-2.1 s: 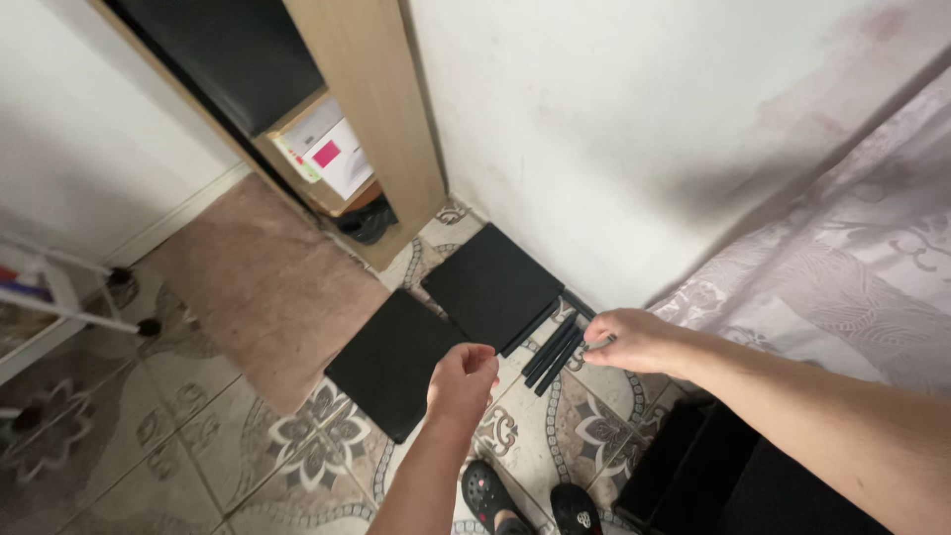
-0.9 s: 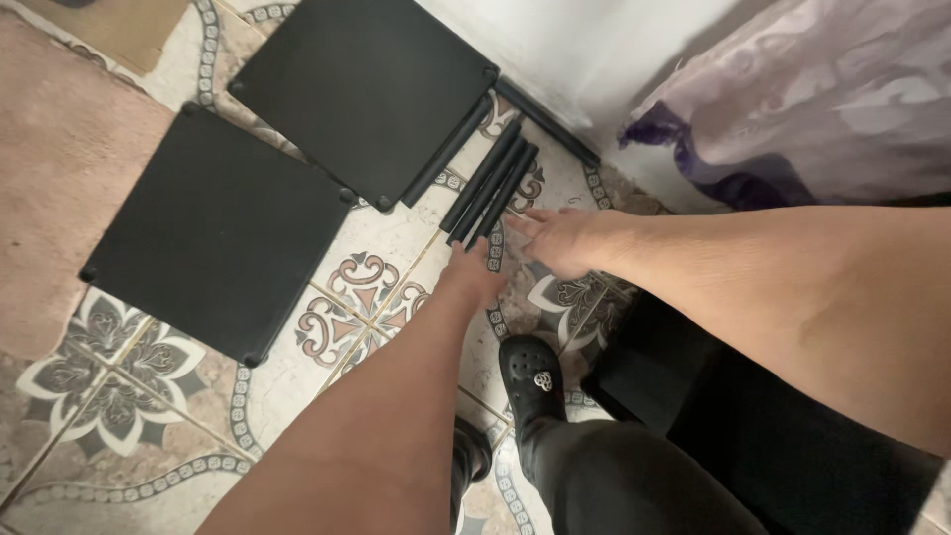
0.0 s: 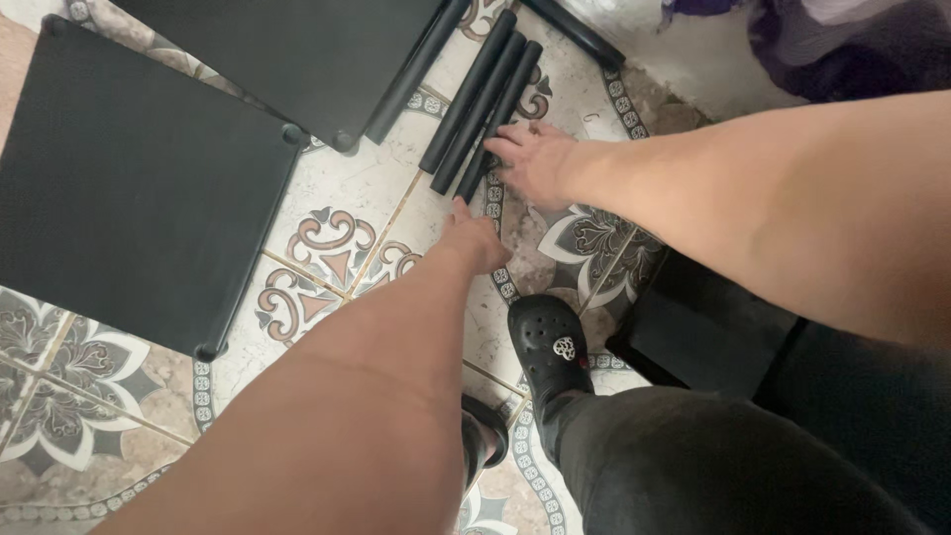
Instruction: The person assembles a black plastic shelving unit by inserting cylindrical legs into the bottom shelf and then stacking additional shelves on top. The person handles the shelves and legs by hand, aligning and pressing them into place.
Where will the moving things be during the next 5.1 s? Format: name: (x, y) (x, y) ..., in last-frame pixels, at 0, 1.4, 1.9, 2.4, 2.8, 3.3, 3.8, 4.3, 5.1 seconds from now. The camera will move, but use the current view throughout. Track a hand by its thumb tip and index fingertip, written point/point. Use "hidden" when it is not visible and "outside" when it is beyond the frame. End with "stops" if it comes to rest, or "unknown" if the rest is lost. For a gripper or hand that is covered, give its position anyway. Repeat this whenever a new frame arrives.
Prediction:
black plastic tube leg: (498, 122) (470, 129) hidden hidden hidden hidden hidden outside hidden
left hand: (505, 254)/(481, 226) (378, 177)/(368, 176) unknown
right hand: (528, 196)/(502, 175) (475, 156)/(501, 171) unknown

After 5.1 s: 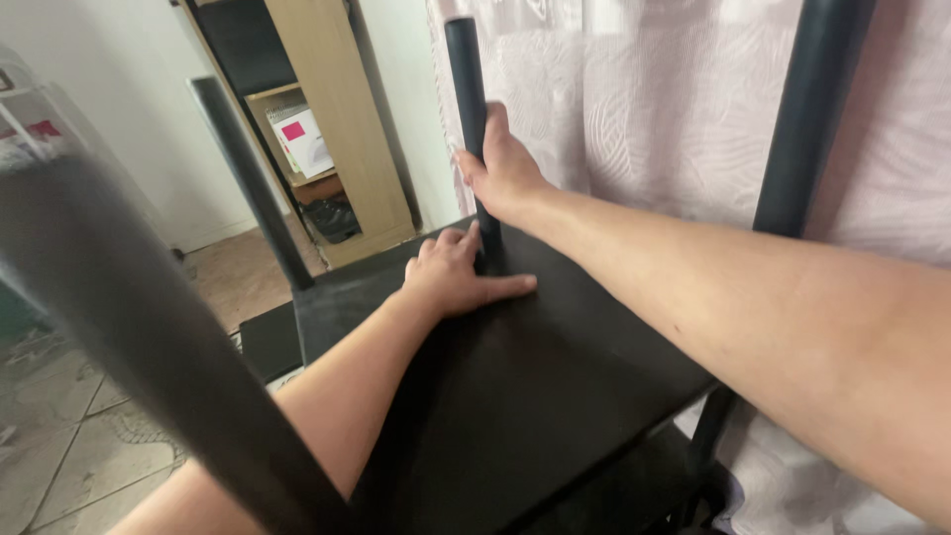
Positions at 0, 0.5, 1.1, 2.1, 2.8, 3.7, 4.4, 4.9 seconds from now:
black plastic tube leg: (475, 134) (492, 89) (526, 91) (466, 141) (456, 168) (468, 181) (471, 190) (469, 190)
left hand: (531, 291)/(470, 223) (538, 283)/(494, 232) (539, 288)/(495, 236) (452, 377)/(451, 304) (451, 370)/(428, 321) (440, 438)/(435, 347) (436, 442)/(433, 348) (434, 444)/(434, 349)
right hand: (459, 155)/(480, 121) (478, 122)/(493, 80) (507, 97)/(531, 49) (468, 98)/(462, 53) (468, 143)/(475, 152) (493, 160)/(491, 138) (486, 165)/(488, 144) (473, 162)/(471, 148)

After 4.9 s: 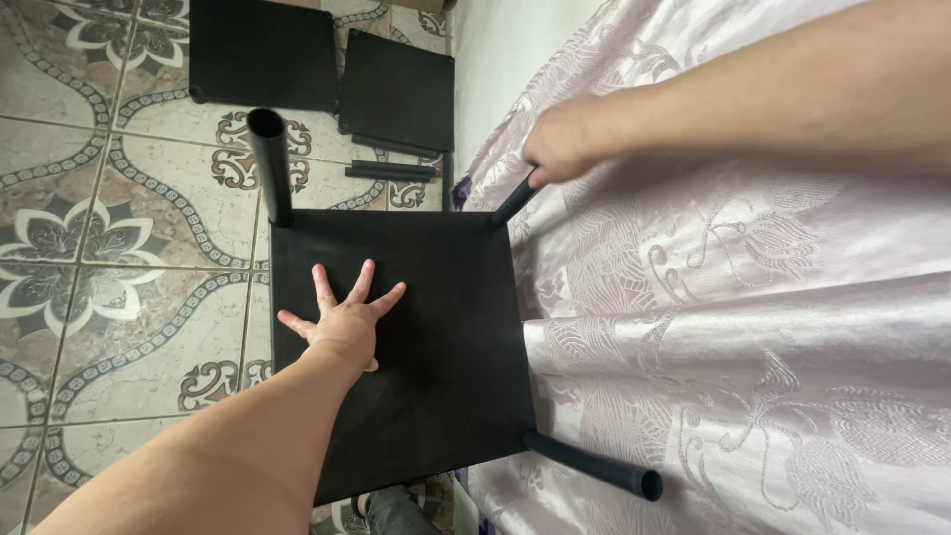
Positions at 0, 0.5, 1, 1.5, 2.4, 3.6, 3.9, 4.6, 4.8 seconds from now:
left hand: (365, 369)/(402, 286) (365, 372)/(402, 288) (371, 369)/(404, 284) (370, 372)/(402, 290) outside (210, 519)/(250, 521) outside outside/(255, 516) outside/(280, 498)
right hand: (545, 167)/(555, 149) (552, 176)/(569, 160) (557, 193)/(565, 174) (545, 185)/(558, 174) (564, 455)/(556, 390) (535, 438)/(525, 429) (538, 441)/(529, 432) (544, 473)/(524, 411) (556, 479)/(553, 402)

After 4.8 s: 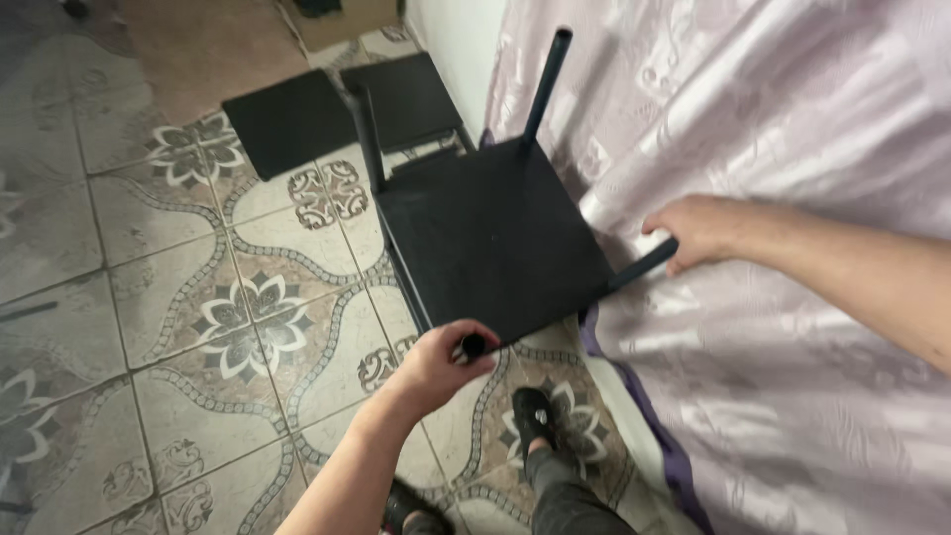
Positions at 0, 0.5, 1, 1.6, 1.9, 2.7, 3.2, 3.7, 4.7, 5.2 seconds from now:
black square shelf panel: (294, 122) (294, 122) (294, 122) (294, 122) (294, 122) (294, 122) (294, 122) (309, 107) (298, 80) outside
left hand: (496, 364)/(496, 337) (463, 363)/(462, 330) (339, 275)/(344, 257) (254, 160)/(264, 155) (221, 106)/(231, 109) (261, 115)/(261, 122) (297, 161)/(276, 151) (298, 159)/(292, 154) (273, 112)/(268, 110) outside
right hand: (674, 276)/(646, 231) (672, 282)/(682, 237) (623, 245)/(631, 216) (429, 63)/(449, 52) (324, 48)/(345, 50) (283, 101)/(300, 108) (339, 144)/(356, 143) (352, 144)/(367, 160) (345, 99)/(344, 104) outside

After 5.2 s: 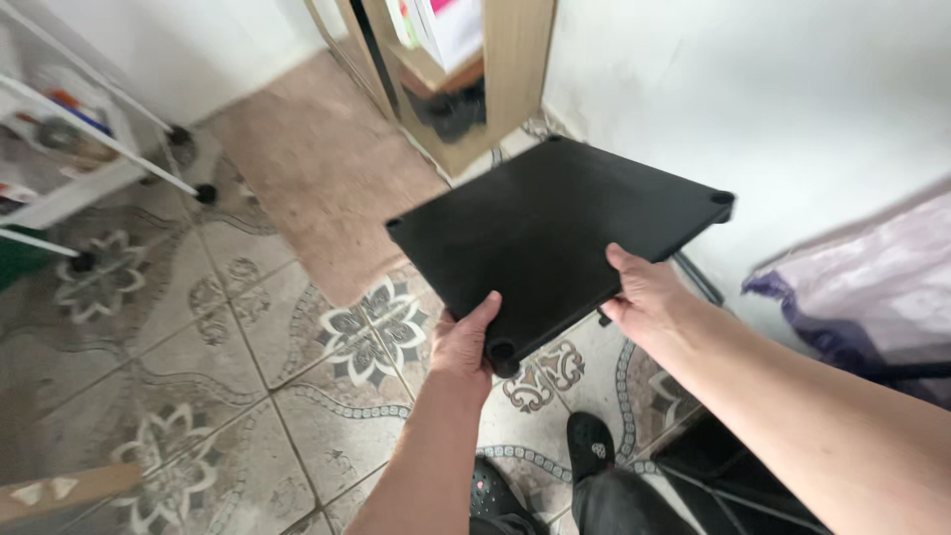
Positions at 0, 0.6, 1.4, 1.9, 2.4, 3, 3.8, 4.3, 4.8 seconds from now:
black square shelf panel: (553, 238) (846, 247) outside hidden outside outside outside outside outside
left hand: (498, 295)/(479, 285) (616, 335)/(587, 308) outside outside outside outside outside outside outside
right hand: (610, 243)/(605, 248) outside outside unknown

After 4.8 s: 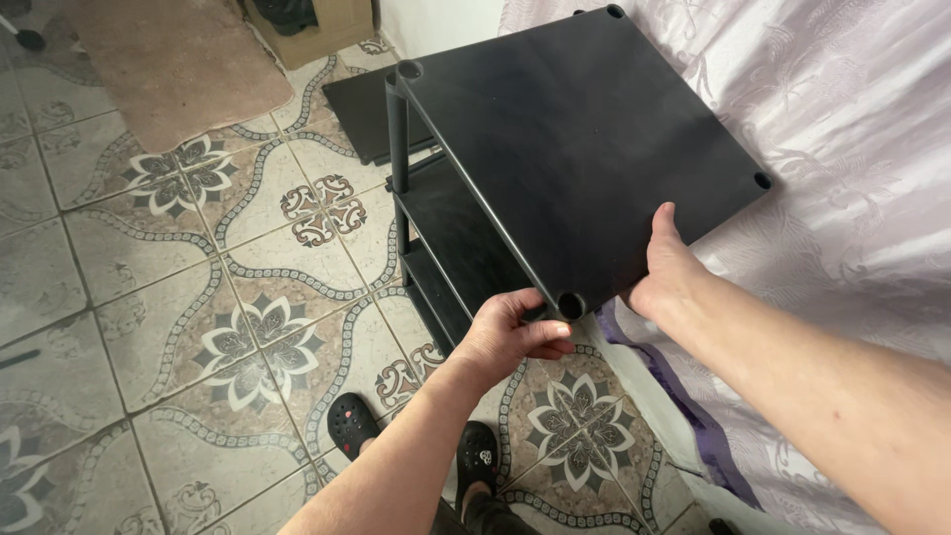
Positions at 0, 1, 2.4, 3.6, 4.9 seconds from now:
black square shelf panel: (582, 146) (583, 138) (626, 146) (598, 134) (604, 137)
left hand: (568, 324)/(572, 311) (566, 325)/(569, 308) (447, 117)/(423, 105) (441, 108)/(442, 95) (448, 104)/(445, 87)
right hand: (665, 202)/(616, 220) (489, 228)/(478, 170) (442, 89)/(443, 38) (454, 51)/(451, 58) (370, 44)/(355, 17)

